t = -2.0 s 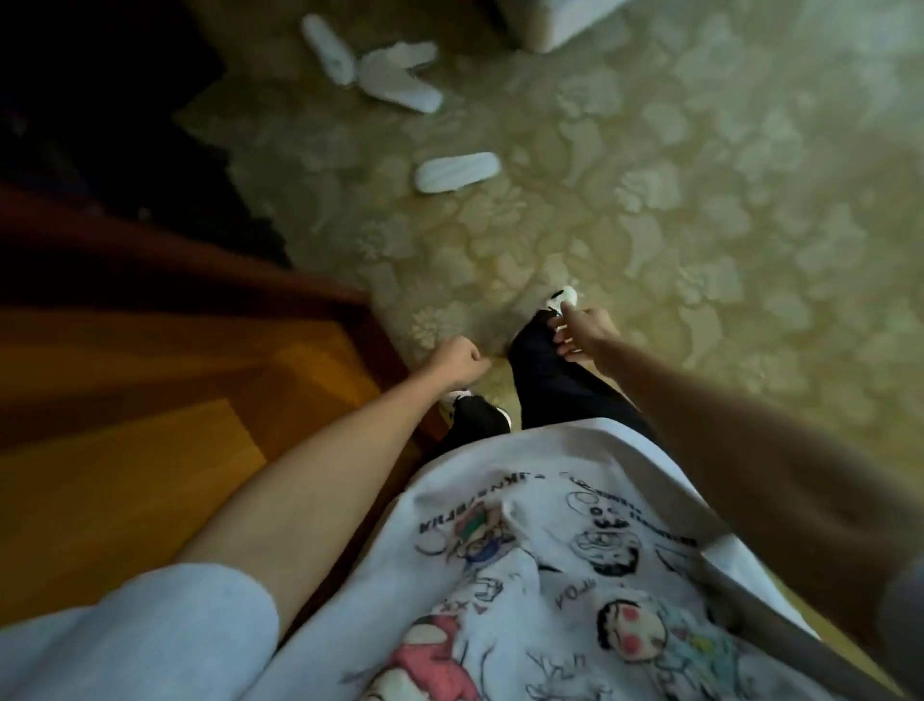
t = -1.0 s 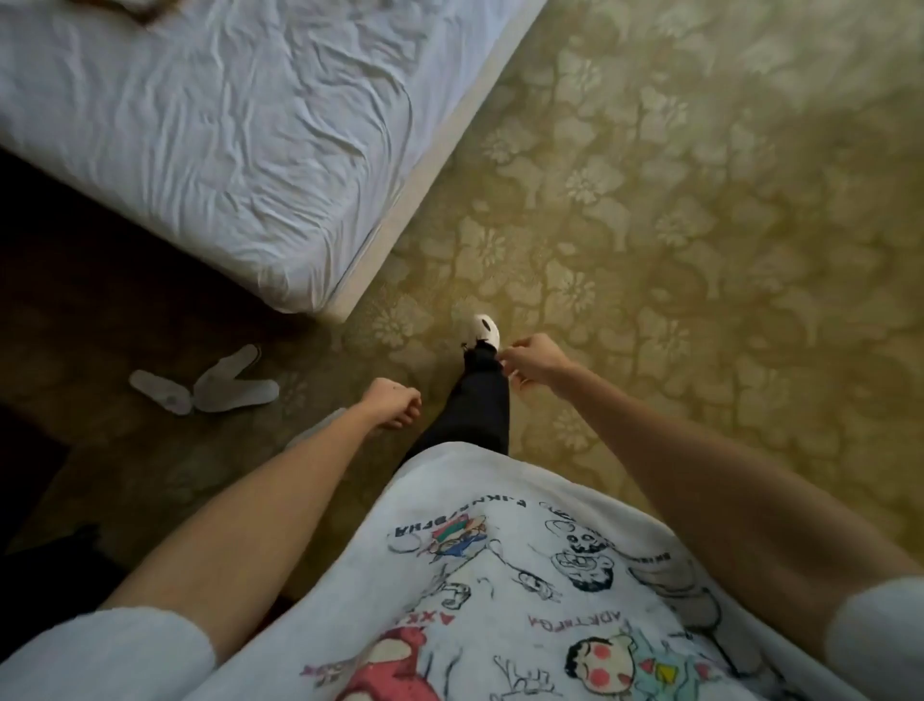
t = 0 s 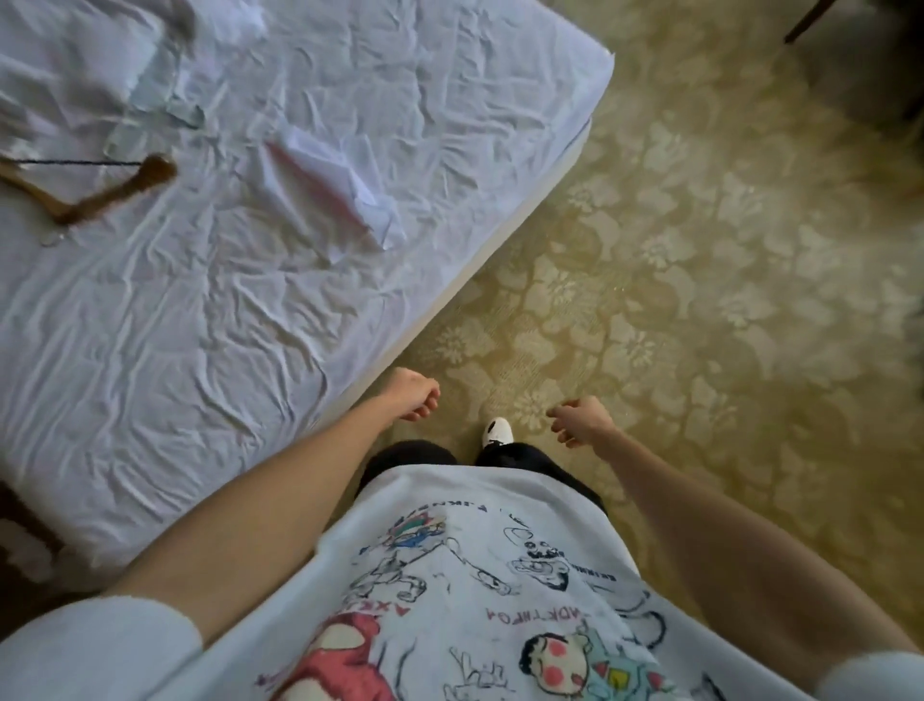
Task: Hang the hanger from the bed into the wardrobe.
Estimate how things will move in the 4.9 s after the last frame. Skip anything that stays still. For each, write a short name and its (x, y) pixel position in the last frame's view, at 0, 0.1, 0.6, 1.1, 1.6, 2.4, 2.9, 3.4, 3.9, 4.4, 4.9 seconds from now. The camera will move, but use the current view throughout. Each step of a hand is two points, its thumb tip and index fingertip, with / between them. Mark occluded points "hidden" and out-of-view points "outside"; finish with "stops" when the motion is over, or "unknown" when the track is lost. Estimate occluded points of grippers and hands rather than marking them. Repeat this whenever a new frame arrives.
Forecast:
wooden hanger: (75, 208) (75, 208) (75, 208) (75, 208) (75, 208) (66, 218) (137, 189) (121, 180) (110, 199) (133, 414) outside
light green plastic hanger: (156, 98) (156, 98) (156, 98) (156, 98) (156, 98) (165, 100) (213, 161) (137, 100) (74, 100) outside outside
left hand: (432, 391)/(438, 401) (421, 364)/(427, 374) (298, 303)/(309, 308) (213, 182)/(218, 179) (138, 177)/(151, 180) (118, 208)/(126, 205) (170, 198)/(186, 209) (119, 162)/(149, 178) (69, 173)/(105, 177) (23, 412)/(113, 397) outside
right hand: (555, 413)/(552, 420) (530, 374)/(532, 383) (363, 258)/(369, 264) (288, 151)/(291, 161) (191, 104)/(200, 114) (159, 134)/(155, 136) (199, 166)/(220, 183) (102, 83)/(124, 109) (29, 92)/(83, 118) outside outside

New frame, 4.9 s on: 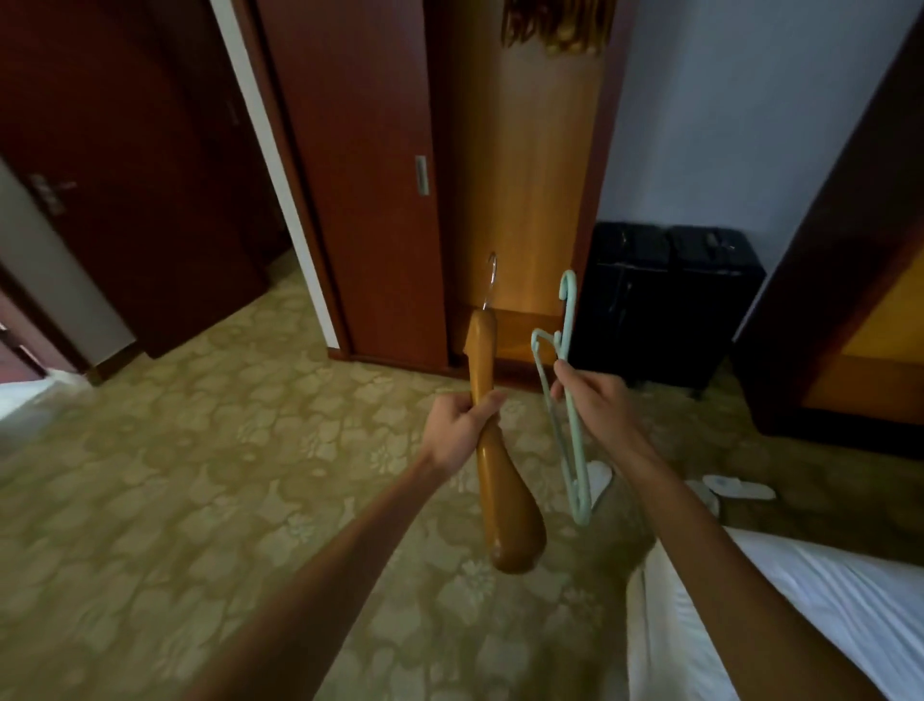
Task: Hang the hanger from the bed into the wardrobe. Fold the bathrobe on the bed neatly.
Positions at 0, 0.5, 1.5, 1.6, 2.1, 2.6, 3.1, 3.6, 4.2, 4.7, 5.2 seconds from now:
wooden hanger: (491, 434) (475, 317) (450, 128) (451, 112) (473, 48) (488, 21) (494, 23) (498, 37) (494, 41) (493, 49) hidden
light green plastic hanger: (566, 397) (514, 274) (463, 93) (463, 80) (472, 18) outside outside (501, 5) (493, 0) hidden hidden
left hand: (503, 387)/(491, 429) (475, 270)/(475, 301) (445, 86)/(448, 105) (443, 70)/(446, 89) (458, 11)/(461, 27) outside outside/(490, 3) (489, 3)/(492, 14) (476, 22)/(486, 33) (510, 162)/(510, 167) (517, 246)/(515, 250)
right hand: (557, 363)/(552, 402) (509, 259)/(505, 283) (462, 81)/(458, 99) (461, 67)/(458, 85) (469, 2)/(469, 22) outside outside outside (497, 19)/(497, 28) (513, 157)/(519, 168) (523, 266)/(522, 270)

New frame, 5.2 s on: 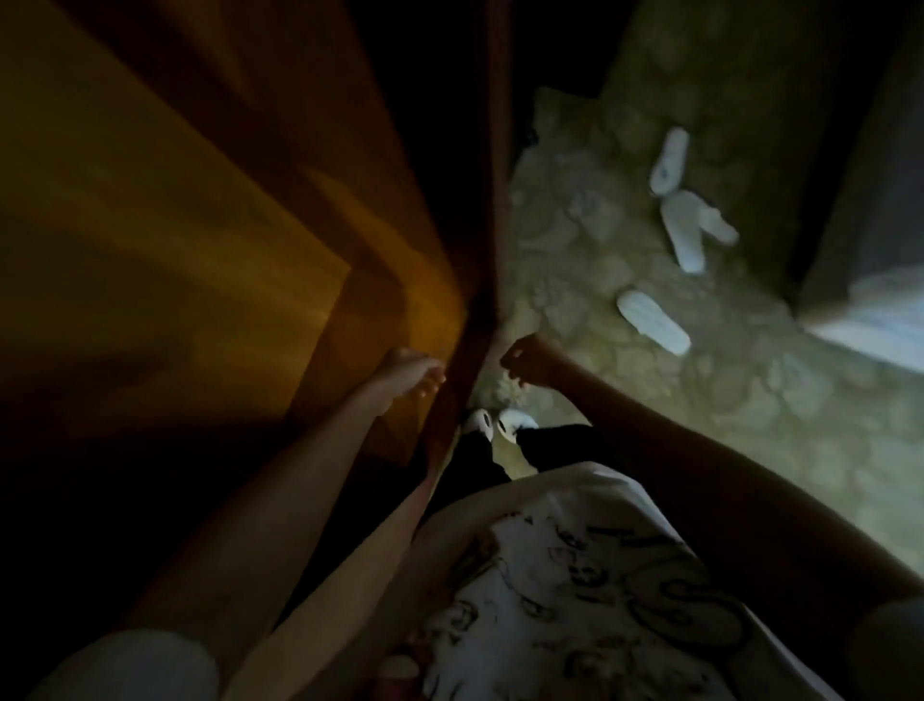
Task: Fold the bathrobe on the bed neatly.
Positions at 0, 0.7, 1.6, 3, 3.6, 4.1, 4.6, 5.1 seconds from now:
left hand: (437, 364)/(440, 371) (645, 499)/(638, 506) outside outside outside outside outside outside
right hand: (509, 364)/(507, 368) (687, 639)/(670, 634) outside outside outside outside outside outside

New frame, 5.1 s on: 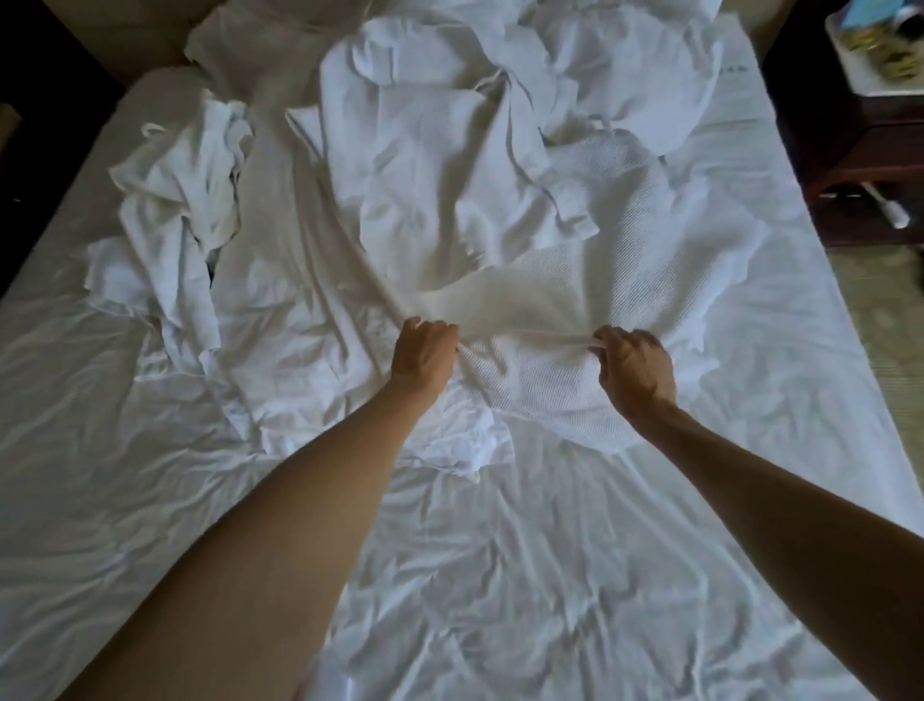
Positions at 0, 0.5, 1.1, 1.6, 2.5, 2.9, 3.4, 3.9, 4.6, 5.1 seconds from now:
white bathrobe: (513, 238) (558, 446) (591, 630) (589, 607) outside outside (422, 668) (222, 525) (554, 661) (516, 684)
left hand: (442, 342)/(447, 339) (554, 674)/(558, 690) outside (534, 606)/(525, 596) outside outside outside unknown
right hand: (601, 349)/(603, 349) (633, 637)/(641, 663) outside (672, 625)/(682, 642) outside/(560, 627) outside (358, 637)/(358, 606) unknown

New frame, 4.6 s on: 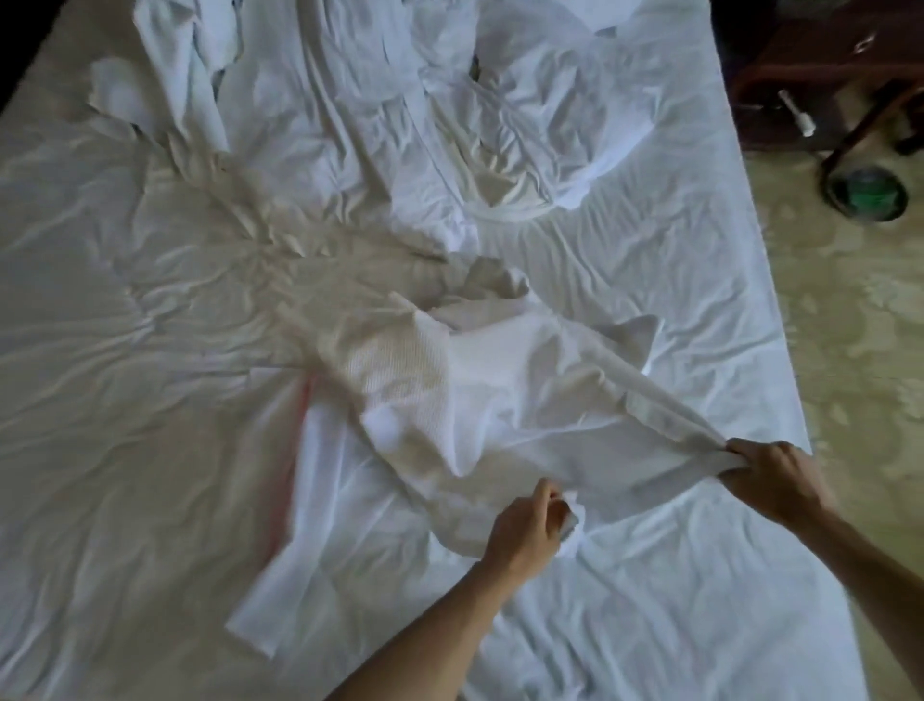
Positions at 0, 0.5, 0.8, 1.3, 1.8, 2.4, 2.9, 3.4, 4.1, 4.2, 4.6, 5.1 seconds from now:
white bathrobe: (505, 405) (471, 419) (424, 425) (360, 448) (352, 457) (348, 457) (384, 442) (397, 337) (456, 383) stops
left hand: (567, 510)/(556, 503) (506, 386)/(466, 355) (424, 392)/(412, 367) (235, 496)/(224, 487) (229, 527)/(221, 526) (252, 434)/(237, 407) (376, 386)/(390, 357) (326, 203)/(306, 212) (425, 489)/(410, 482) (433, 504)/(411, 497) (459, 475)/(435, 424) (392, 426)/(396, 418)

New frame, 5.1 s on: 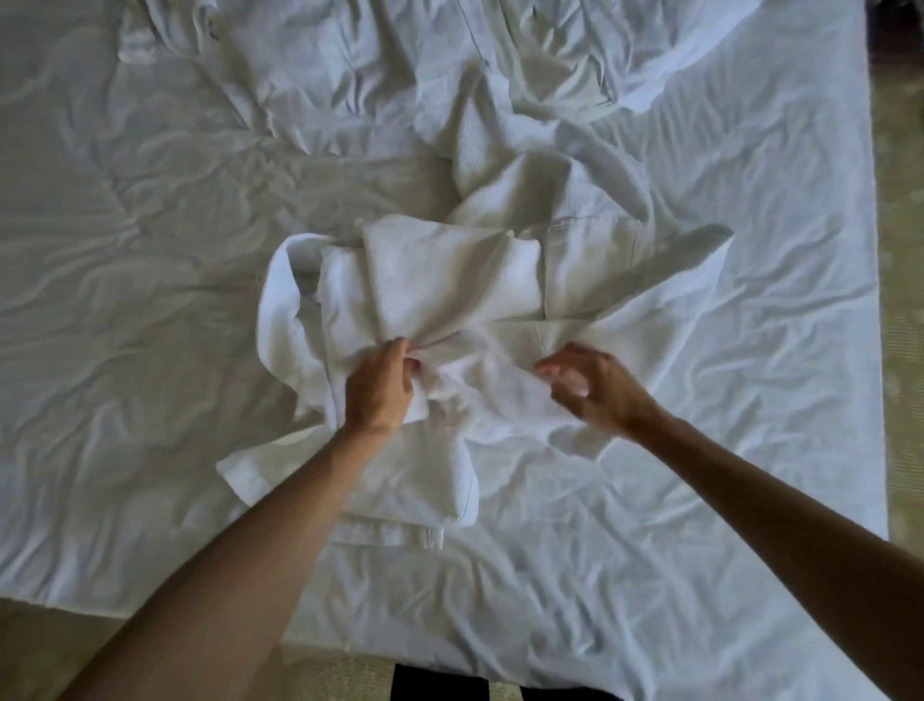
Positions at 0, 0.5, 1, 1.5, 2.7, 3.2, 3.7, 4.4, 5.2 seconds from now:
white bathrobe: (484, 325) (486, 324) (508, 320) (512, 320) (534, 192) hidden hidden hidden hidden
left hand: (405, 362)/(409, 354) (403, 417)/(376, 411) (495, 316)/(471, 311) (428, 357)/(451, 312) outside unknown
right hand: (553, 385)/(540, 366) (579, 334)/(577, 326) unknown

